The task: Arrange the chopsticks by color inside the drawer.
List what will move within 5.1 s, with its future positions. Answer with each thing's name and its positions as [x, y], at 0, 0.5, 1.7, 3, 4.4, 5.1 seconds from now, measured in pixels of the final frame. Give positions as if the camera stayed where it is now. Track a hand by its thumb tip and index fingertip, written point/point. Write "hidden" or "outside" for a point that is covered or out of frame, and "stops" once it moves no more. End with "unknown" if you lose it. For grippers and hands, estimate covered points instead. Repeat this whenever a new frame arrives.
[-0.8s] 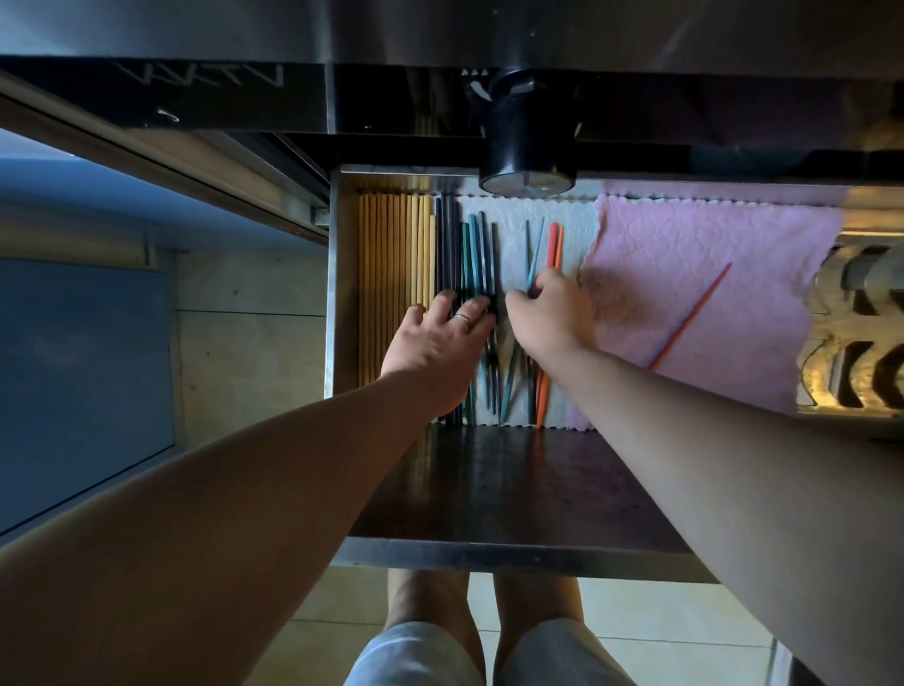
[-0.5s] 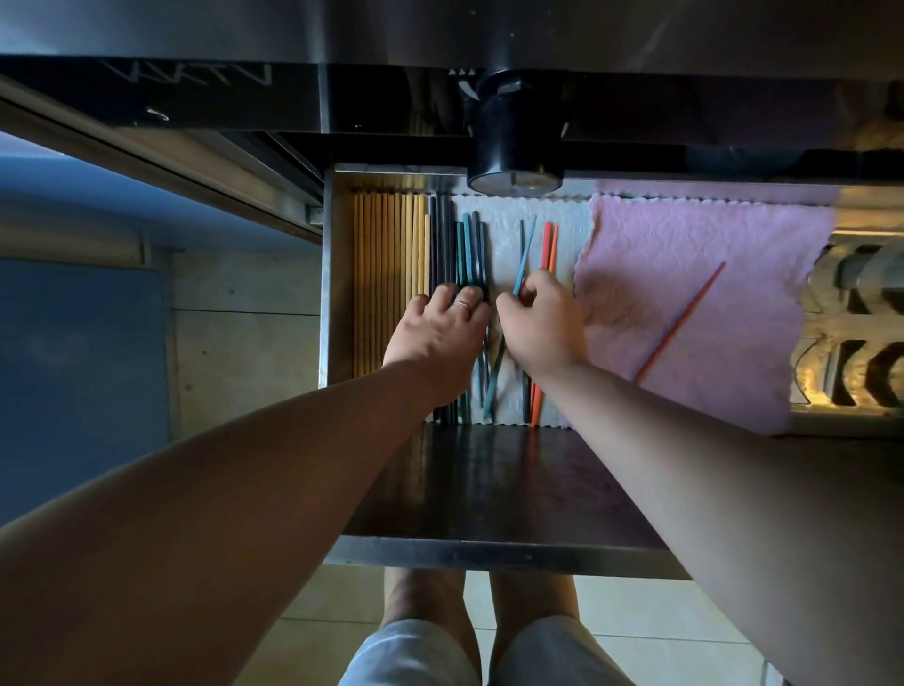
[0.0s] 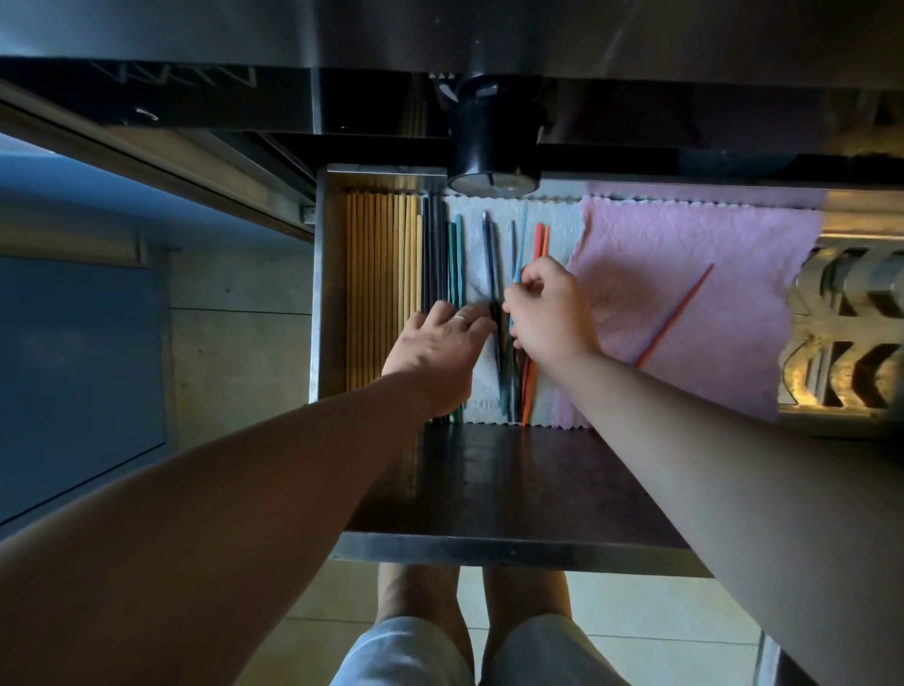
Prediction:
light blue chopstick: [514, 311] [471, 316] stops
pair of dark blue chopsticks: [497, 314] [496, 313] [478, 317] stops
gray-blue chopstick: [516, 322] [516, 322] [514, 322] [483, 319] stops
red chopstick: [531, 322] [531, 322] [531, 322] [532, 325] [518, 323] [491, 322]
red chopstick: [660, 335] [660, 335] [660, 335] [660, 335] [639, 338] [517, 314]
left hand: [461, 350]/[492, 310] [435, 342]/[462, 281] [453, 360]/[487, 297] [447, 369]/[476, 304] [520, 347]/[514, 355] [464, 351]/[472, 351]
right hand: [511, 288]/[510, 290] [475, 287]/[478, 305] [515, 307]/[526, 308] [524, 331]/[509, 322] [655, 318]/[651, 323] [534, 301]/[519, 295]

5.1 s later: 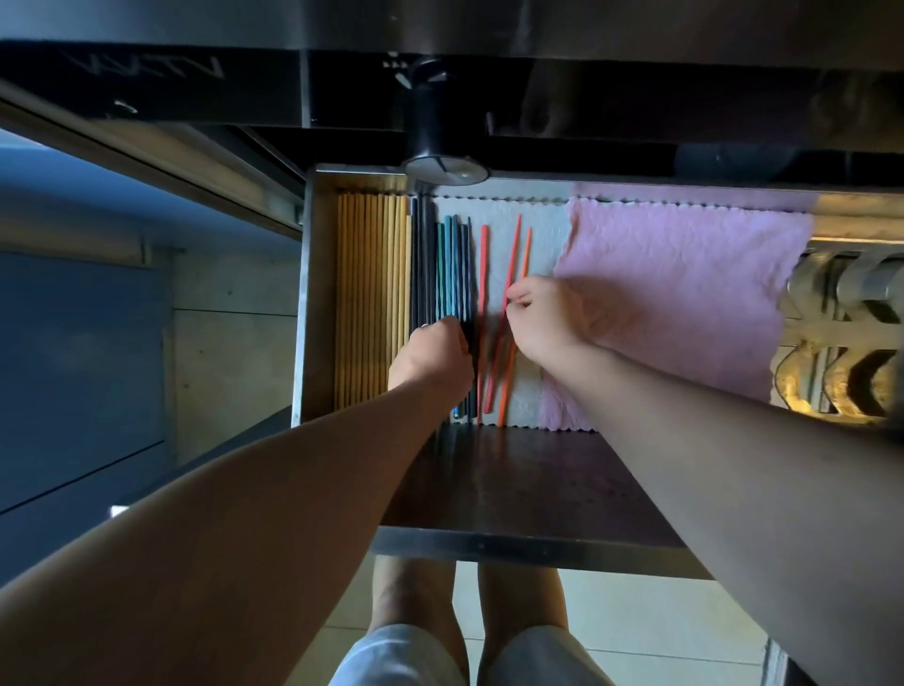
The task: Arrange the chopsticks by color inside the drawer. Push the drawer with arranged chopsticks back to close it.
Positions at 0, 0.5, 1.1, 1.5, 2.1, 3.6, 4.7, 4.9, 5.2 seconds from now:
stainless steel drawer: [636, 356] [636, 356] [636, 356] [636, 356] [636, 356] [757, 386] [766, 244] [766, 212] [740, 184]
red chopstick: [504, 314] [484, 314] [483, 315] [483, 315] [483, 315] [483, 315] hidden hidden hidden
orange chopstick: [516, 328] [516, 328] [516, 328] [504, 324] [486, 319] [539, 397] hidden hidden hidden
left hand: [449, 349]/[458, 349] [433, 343]/[457, 282] [443, 365]/[484, 301] [435, 364]/[476, 306] [422, 369]/[462, 303] [559, 628]/[578, 615] [620, 418]/[625, 373] [627, 347]/[641, 304] [602, 285]/[569, 221]
right hand: [520, 300]/[506, 294] [501, 296]/[487, 289] [529, 311]/[534, 327] [506, 312]/[511, 329] [499, 313]/[495, 314] [825, 647]/[745, 599] [845, 413]/[779, 373] [861, 329]/[797, 301] [857, 276]/[801, 234]

